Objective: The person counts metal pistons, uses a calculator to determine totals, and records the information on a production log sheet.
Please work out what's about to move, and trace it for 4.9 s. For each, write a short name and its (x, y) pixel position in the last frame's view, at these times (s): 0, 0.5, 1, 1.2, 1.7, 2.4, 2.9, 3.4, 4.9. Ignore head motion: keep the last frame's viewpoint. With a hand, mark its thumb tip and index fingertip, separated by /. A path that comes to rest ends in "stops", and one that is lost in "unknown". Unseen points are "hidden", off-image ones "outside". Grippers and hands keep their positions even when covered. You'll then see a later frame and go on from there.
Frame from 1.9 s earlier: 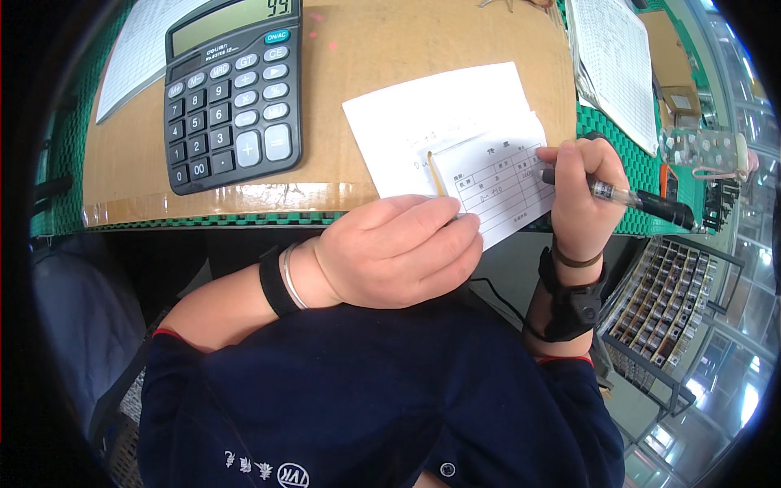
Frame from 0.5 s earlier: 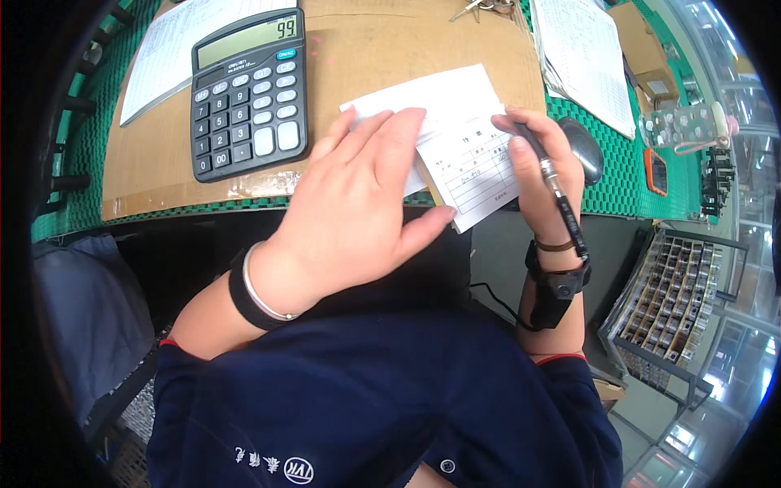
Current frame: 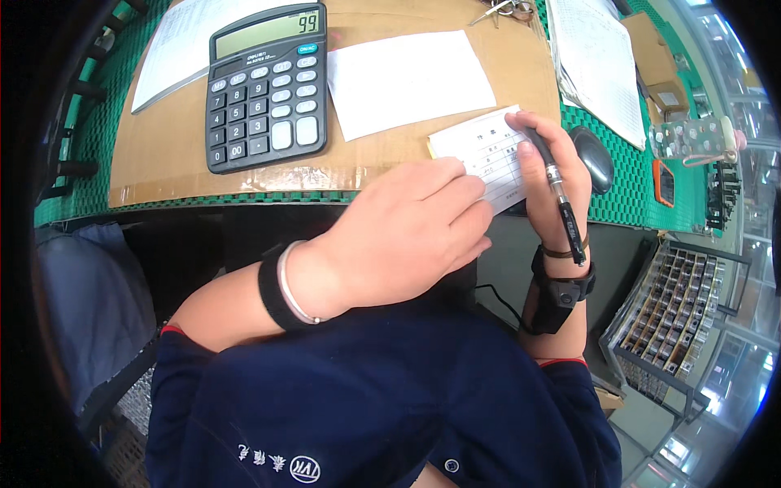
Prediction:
black pen: (556, 187) (609, 196) (607, 197) (609, 197) (608, 197) hidden hidden (609, 199) (565, 192)
left hand: (458, 244)/(470, 204) (468, 204)/(472, 197) (461, 215)/(475, 186) (451, 214)/(472, 184) (449, 208)/(472, 182) (449, 208)/(471, 184) (464, 190)/(468, 181) (462, 196)/(463, 187) (459, 165)/(454, 141)
right hand: (517, 146)/(519, 121) (594, 146)/(582, 119) stops

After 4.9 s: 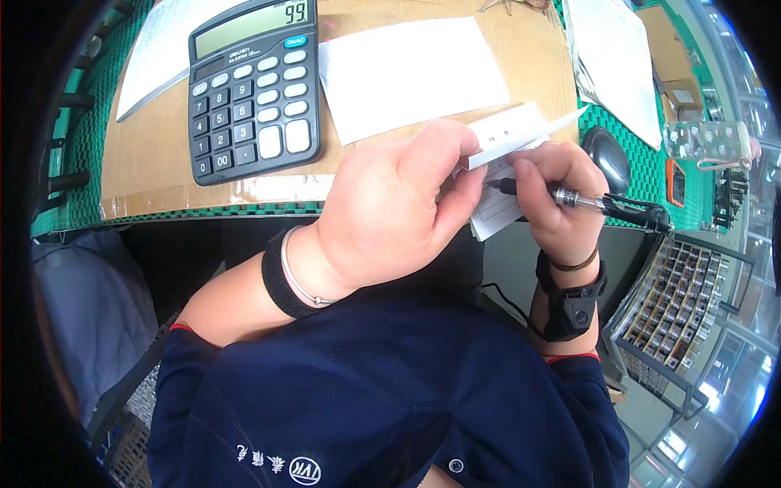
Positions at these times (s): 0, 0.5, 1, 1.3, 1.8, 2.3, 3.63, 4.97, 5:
black pen: (583, 203) (585, 202) (595, 198) (598, 196) (596, 194) (616, 184) (616, 186) (625, 199) (625, 200)
white paper slip with printed table: (412, 77) (412, 77) (412, 77) (412, 77) (412, 77) (412, 77) (412, 77) (440, 68) (452, 72)
left hand: (470, 170)/(465, 146) (470, 170)/(468, 148) (468, 172)/(466, 149) (471, 171)/(469, 149) (466, 173)/(465, 150) (465, 171)/(463, 153) (462, 173)/(461, 155) (398, 81)/(386, 55) (407, 81)/(395, 54)
right hand: (506, 165)/(526, 182) (509, 163)/(536, 185) (521, 156)/(541, 184) (531, 150)/(542, 178) (533, 150)/(543, 180) (565, 142)/(574, 173) (566, 143)/(573, 174) (620, 144)/(597, 122) (617, 144)/(594, 124)

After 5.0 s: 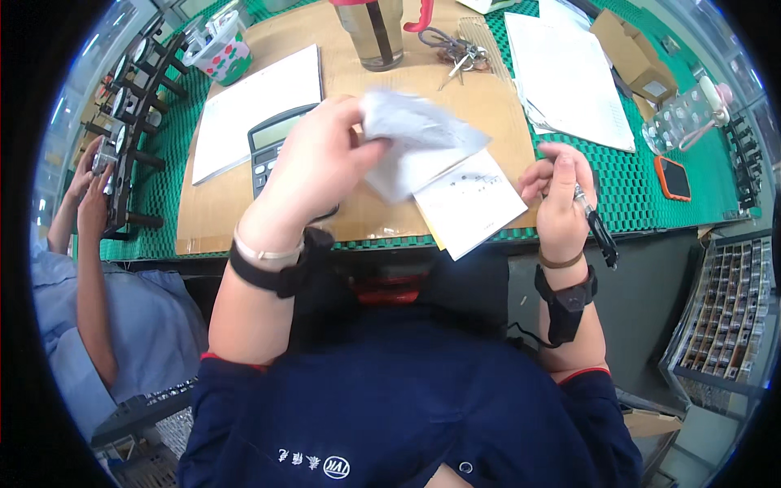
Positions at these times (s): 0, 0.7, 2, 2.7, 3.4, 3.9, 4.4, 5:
black pen: (582, 201) (510, 139) (473, 125) (475, 131) (474, 129) (474, 128) (509, 112) (496, 123)
white paper slip with printed table: (419, 144) (434, 125) (416, 139) (416, 139) (416, 139) (416, 139) (420, 144) (423, 150)
left hand: (385, 157)/(377, 141) (350, 209)/(348, 194) (439, 259)/(427, 185) (434, 260)/(425, 189) stops
right hand: (556, 156)/(536, 148) (473, 120)/(494, 100) (427, 108)/(424, 113) (420, 139)/(441, 146) (421, 137)/(443, 145) (423, 135)/(446, 143) (458, 108)/(474, 123) (446, 126)/(466, 137)

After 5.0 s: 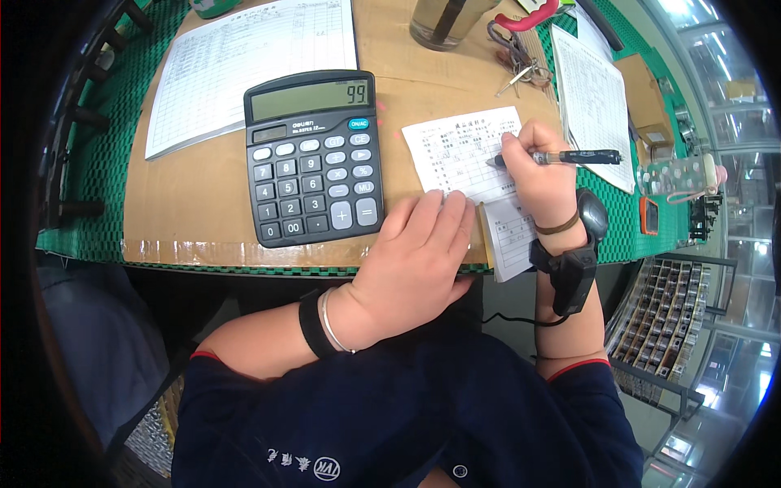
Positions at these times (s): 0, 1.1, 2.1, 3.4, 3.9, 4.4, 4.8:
black pen: (555, 157) (554, 153) (572, 159) stops
right hand: (501, 140)/(518, 158) (503, 140)/(518, 156) (522, 136)/(535, 156) (537, 136)/(548, 154) stops

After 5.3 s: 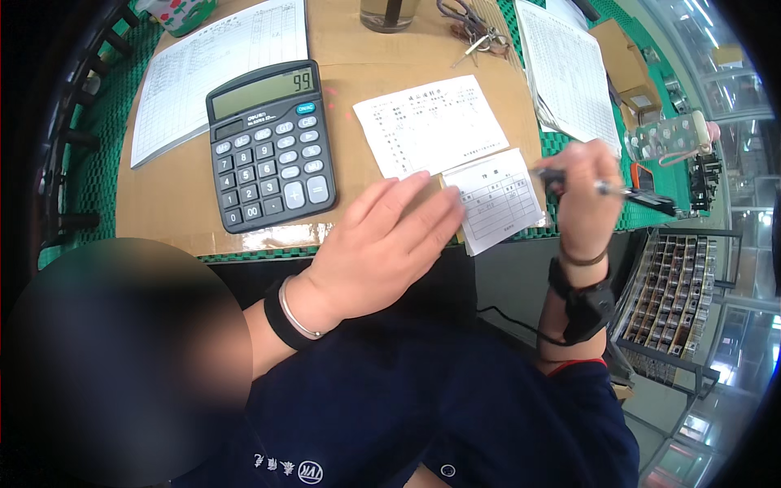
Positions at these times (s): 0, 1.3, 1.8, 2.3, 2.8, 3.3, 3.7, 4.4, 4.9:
black pen: (607, 189) (546, 200) (546, 199) (552, 197) stops
left hand: (424, 253)/(449, 205) (427, 251)/(456, 224) stops
right hand: (565, 144)/(561, 168) (481, 174)/(501, 195) (480, 173)/(502, 196) (487, 170)/(506, 194) (502, 170)/(515, 197) (494, 175)/(512, 199) (493, 177)/(510, 200) (495, 175)/(514, 200) (497, 171)/(516, 197)

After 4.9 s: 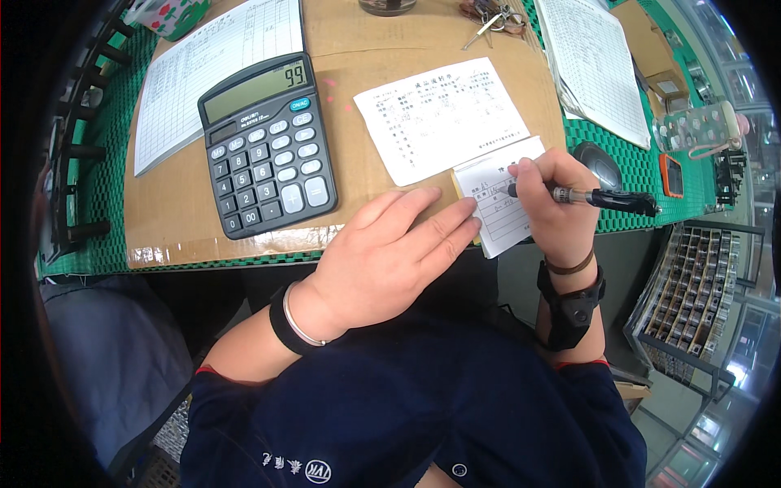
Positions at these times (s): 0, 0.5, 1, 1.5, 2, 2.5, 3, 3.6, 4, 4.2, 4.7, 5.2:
black pen: (578, 196) (580, 195) (611, 182) (607, 183) (607, 179) (606, 178) (606, 178) (602, 188) stops
right hand: (513, 163)/(535, 192) (521, 160)/(533, 190) (556, 147)/(566, 168) (554, 139)/(561, 168) (553, 141)/(566, 173) (549, 140)/(566, 173) (553, 139)/(567, 171) (546, 150)/(558, 179) (544, 150)/(557, 179) (543, 150)/(558, 181) (549, 153)/(551, 178) (544, 150)/(558, 180)

